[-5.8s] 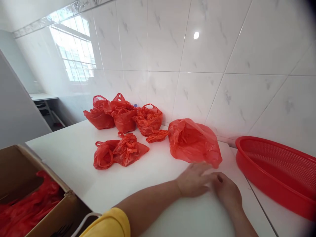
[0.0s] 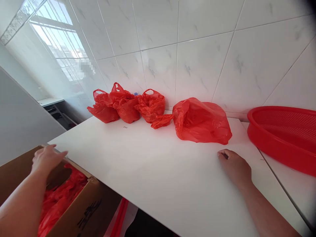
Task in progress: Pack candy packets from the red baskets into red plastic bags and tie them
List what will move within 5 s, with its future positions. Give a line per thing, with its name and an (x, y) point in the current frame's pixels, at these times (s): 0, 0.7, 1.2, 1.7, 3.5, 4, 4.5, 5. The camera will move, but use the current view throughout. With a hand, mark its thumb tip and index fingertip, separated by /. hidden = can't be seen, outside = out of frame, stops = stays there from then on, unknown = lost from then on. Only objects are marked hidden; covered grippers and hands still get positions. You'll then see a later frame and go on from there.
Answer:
red mesh basket: hidden outside outside outside hidden hidden (288, 149) outside
right hand: (221, 155)/(219, 157) (222, 154)/(220, 157) (223, 155)/(221, 158) (225, 149)/(227, 156) unknown

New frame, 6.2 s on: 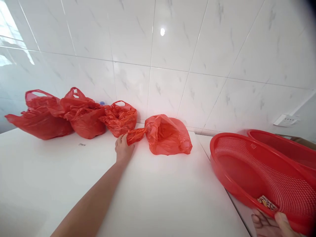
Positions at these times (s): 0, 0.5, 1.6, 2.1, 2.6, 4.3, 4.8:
crumpled red plastic bag: (136, 136) (129, 134) (172, 157) (176, 157) (167, 162) (174, 166) (175, 174)
left hand: (133, 144)/(129, 135) (125, 140)/(124, 139) (158, 161)/(160, 159) (157, 163)/(156, 162) (162, 164)/(164, 156) (161, 147)/(155, 147) (181, 176)/(187, 182)

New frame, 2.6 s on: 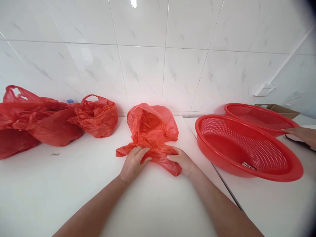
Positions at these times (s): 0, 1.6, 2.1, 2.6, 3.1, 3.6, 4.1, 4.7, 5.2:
crumpled red plastic bag: (154, 154) (160, 157) (162, 165) (164, 173) (161, 169) (159, 162) (159, 159) (157, 159) (160, 160)
left hand: (149, 157)/(150, 149) (139, 143)/(134, 143) (159, 173)/(165, 178) (148, 185)/(155, 178) (151, 168)/(161, 154) (143, 139)/(143, 134) (136, 144)/(133, 138) (138, 153)/(132, 142) (137, 151)/(133, 142)
right hand: (169, 156)/(166, 150) (160, 162)/(156, 151) unknown

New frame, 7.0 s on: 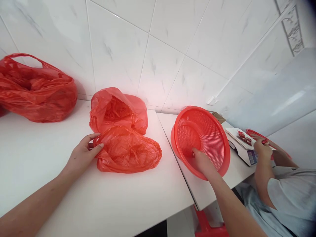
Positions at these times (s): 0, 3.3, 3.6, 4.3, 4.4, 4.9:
crumpled red plastic bag: (128, 151) (128, 152) (129, 152) (125, 155) (124, 156) (128, 156)
red mesh basket: (201, 143) (207, 155) stops
candy packets: (194, 154) hidden (212, 147) (118, 145) stops
left hand: (106, 142)/(100, 135) (104, 143)/(101, 136) (104, 143)/(101, 136) (100, 145)/(99, 136) stops

